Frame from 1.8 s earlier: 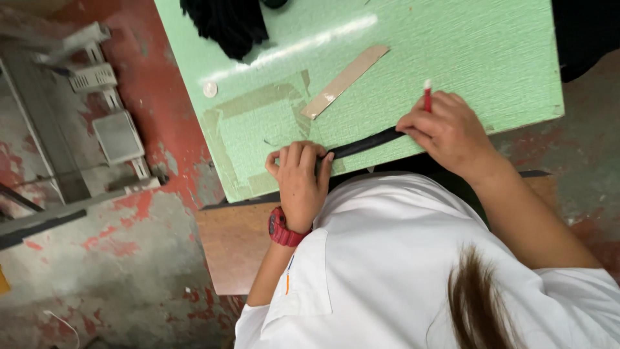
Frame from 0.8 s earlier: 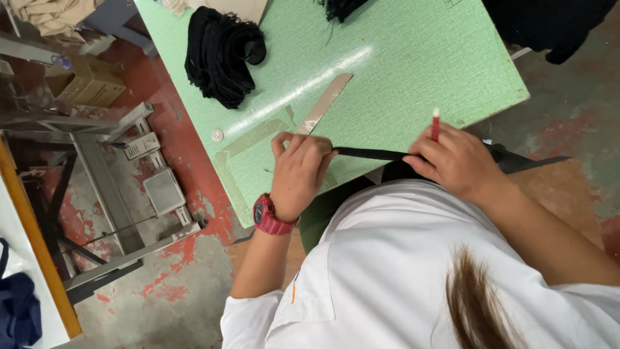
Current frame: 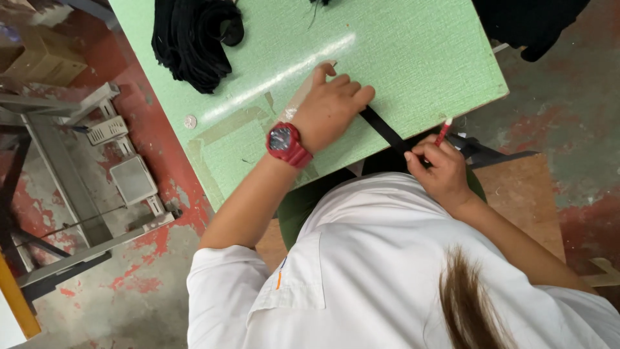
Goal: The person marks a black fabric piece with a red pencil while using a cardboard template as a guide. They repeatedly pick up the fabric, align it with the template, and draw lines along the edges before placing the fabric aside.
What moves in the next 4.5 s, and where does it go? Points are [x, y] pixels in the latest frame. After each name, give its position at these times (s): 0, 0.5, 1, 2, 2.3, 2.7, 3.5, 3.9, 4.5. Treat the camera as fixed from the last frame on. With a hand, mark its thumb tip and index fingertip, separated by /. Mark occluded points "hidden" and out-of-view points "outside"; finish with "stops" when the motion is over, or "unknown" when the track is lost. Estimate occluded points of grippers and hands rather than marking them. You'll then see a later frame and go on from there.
red pencil: [441, 138] [440, 133] [452, 132] [462, 133] [460, 132] [452, 116] [343, 73] [333, 18] [336, 82]
cardboard template strip: [302, 97] [302, 97] [302, 97] [302, 97] [302, 97] [302, 97] [302, 97] [302, 92] [314, 152]
black fabric strip: [385, 129] [380, 125] [390, 134] [409, 129] [408, 134] [369, 154] [306, 148] [302, 151] [294, 152]
left hand: [349, 101]/[363, 103] [340, 92]/[353, 96] [371, 111]/[374, 111] [397, 104]/[399, 108] [396, 119]/[398, 117] [331, 155]/[321, 157] [295, 169]/[298, 160] [290, 176]/[300, 159] [291, 175]/[303, 161]
right hand: [410, 154]/[415, 156] [406, 150]/[409, 146] [417, 148]/[421, 147] [425, 144]/[432, 144] [425, 142]/[432, 143] [417, 153]/[421, 146] [335, 125]/[345, 110] [324, 72]/[323, 59] [333, 126]/[334, 125]

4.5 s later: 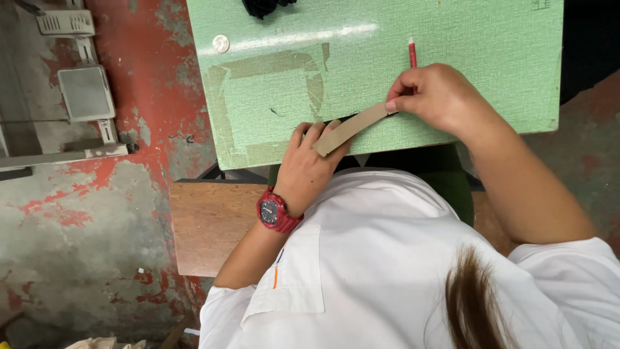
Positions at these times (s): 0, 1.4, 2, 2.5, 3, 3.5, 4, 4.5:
red pencil: [413, 60] [447, 99] [406, 121] [407, 123] [390, 110] [332, 115] [330, 107] [358, 96]
cardboard template strip: [355, 127] [379, 117] [375, 118] [377, 116] [363, 119] [312, 126] [309, 126] [354, 131]
black fabric strip: [347, 119] [347, 121] [303, 124] [305, 125] [364, 126] [314, 133] [297, 142] [322, 137]
left hand: [335, 144]/[352, 133] [373, 125]/[378, 118] [371, 123]/[375, 122] [371, 123]/[375, 122] [355, 130]/[359, 116] [299, 137]/[300, 123] [284, 134]/[290, 132] [297, 127]/[296, 112]
right hand: [389, 107]/[389, 105] [454, 93]/[435, 86] [394, 120]/[399, 118] [391, 119]/[400, 118] [378, 115]/[375, 109] [319, 134]/[317, 116] [321, 134]/[327, 116] [353, 123]/[363, 112]

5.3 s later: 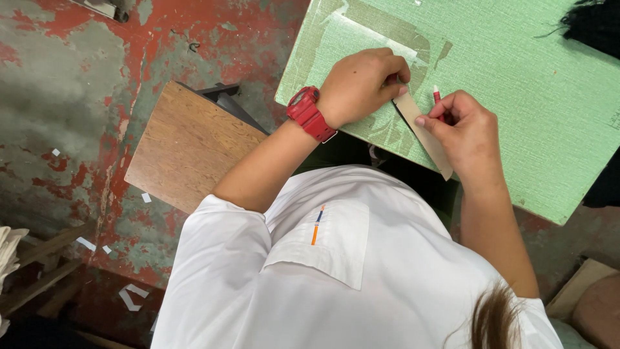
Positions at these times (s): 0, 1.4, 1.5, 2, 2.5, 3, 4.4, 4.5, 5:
red pencil: [439, 105] [446, 109] [453, 116] [437, 103] [430, 106] [415, 103] [476, 168] [489, 169] [555, 164]
cardboard template strip: [423, 134] [422, 132] [421, 133] [414, 118] [409, 114] [407, 102] [448, 79] stops
black fabric strip: [407, 122] [406, 122] [405, 120] [401, 113] [399, 111] hidden [430, 134] [436, 143] [478, 143]
left hand: [401, 88]/[400, 85] [396, 94]/[397, 93] [395, 95]/[398, 93] [397, 89]/[401, 87] [397, 90]/[402, 86] [394, 89]/[401, 87] [409, 124]/[414, 114] [423, 130]/[424, 123] [456, 132]/[458, 107]
right hand: [417, 118]/[435, 119] [425, 126]/[446, 104] [441, 108]/[448, 106] [422, 94]/[421, 93] [414, 98]/[413, 105] [397, 97]/[406, 102] [453, 160]/[458, 158] [462, 161]/[469, 159] [538, 149]/[542, 135]

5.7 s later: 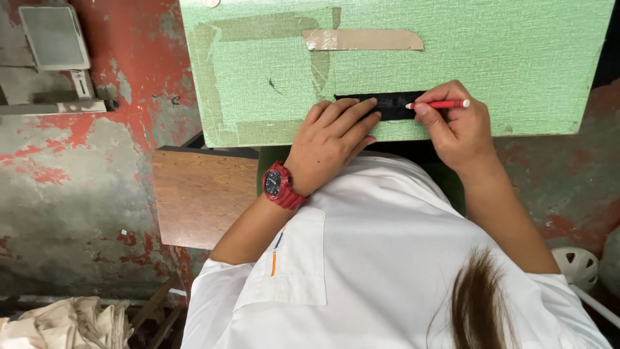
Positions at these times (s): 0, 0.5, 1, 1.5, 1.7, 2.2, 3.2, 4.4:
red pencil: [438, 104] [453, 89] [411, 100] [423, 84] [386, 98] [380, 98] [498, 50] outside
black fabric strip: [389, 106] [387, 106] [372, 107] [368, 108] [356, 110] [362, 107] [439, 79] outside
left hand: [375, 135]/[380, 114] [372, 139]/[377, 115] [347, 137]/[348, 116] [345, 137]/[347, 117] [344, 138]/[345, 119] [344, 136]/[347, 117] [416, 60]/[420, 65] outside
right hand: [418, 102]/[421, 100] [424, 91]/[429, 93] [388, 102]/[395, 100] [390, 90]/[401, 91] [364, 101]/[371, 98] [361, 100]/[379, 97] [454, 83]/[472, 39] outside

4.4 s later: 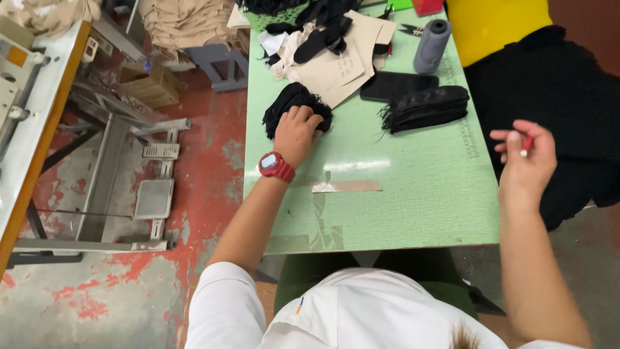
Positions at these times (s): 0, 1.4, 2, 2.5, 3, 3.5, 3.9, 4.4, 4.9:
red pencil: [527, 144] [402, 181] [405, 195] [442, 200] [434, 203] [433, 204] [433, 206] [399, 209] [421, 199]
black fabric strip: hidden hidden hidden hidden hidden hidden [313, 102] [366, 207] [360, 221]
left hand: [321, 130]/[322, 120] [369, 204]/[358, 197] [358, 218]/[358, 216] [360, 220]/[363, 220] unknown
right hand: [510, 133]/[516, 126] [365, 213]/[378, 174] [370, 220]/[381, 204] [415, 203]/[415, 200] [414, 204]/[415, 204] [415, 204]/[415, 203] [412, 206]/[413, 200] [372, 222]/[385, 212] [395, 215]/[400, 206]

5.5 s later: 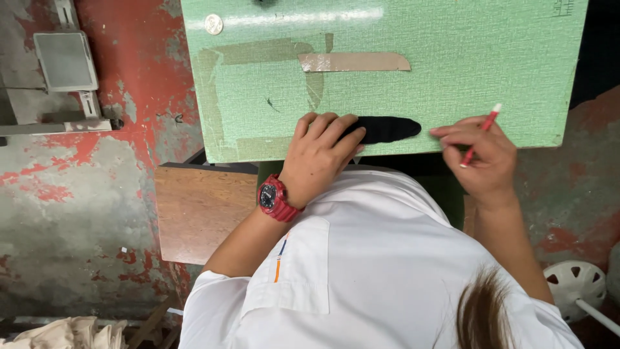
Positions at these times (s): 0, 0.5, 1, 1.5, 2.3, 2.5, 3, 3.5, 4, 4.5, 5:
red pencil: [481, 136] [500, 113] [500, 112] [503, 112] [427, 144] [446, 149] [433, 140] [434, 141] [476, 112] [478, 116] [475, 119]
black fabric strip: [376, 129] [389, 110] hidden hidden hidden hidden hidden hidden hidden hidden hidden
black fabric strip: hidden hidden hidden hidden [380, 113] [368, 122] [369, 120] [366, 123] [377, 129] hidden hidden
left hand: [362, 144]/[363, 130] [369, 117]/[369, 116] outside outside [351, 119]/[346, 93] [348, 136]/[343, 111] [358, 146]/[364, 134] [356, 150]/[359, 136] [361, 146]/[356, 149] outside outside
right hand: [448, 137]/[443, 142] [468, 104]/[466, 102] [472, 106]/[468, 102] [476, 107]/[471, 102] [399, 148]/[396, 146] [407, 149]/[404, 148] [397, 146]/[399, 139] [409, 140]/[405, 145] [439, 111]/[437, 107] [446, 111]/[445, 108] [447, 113]/[444, 111]

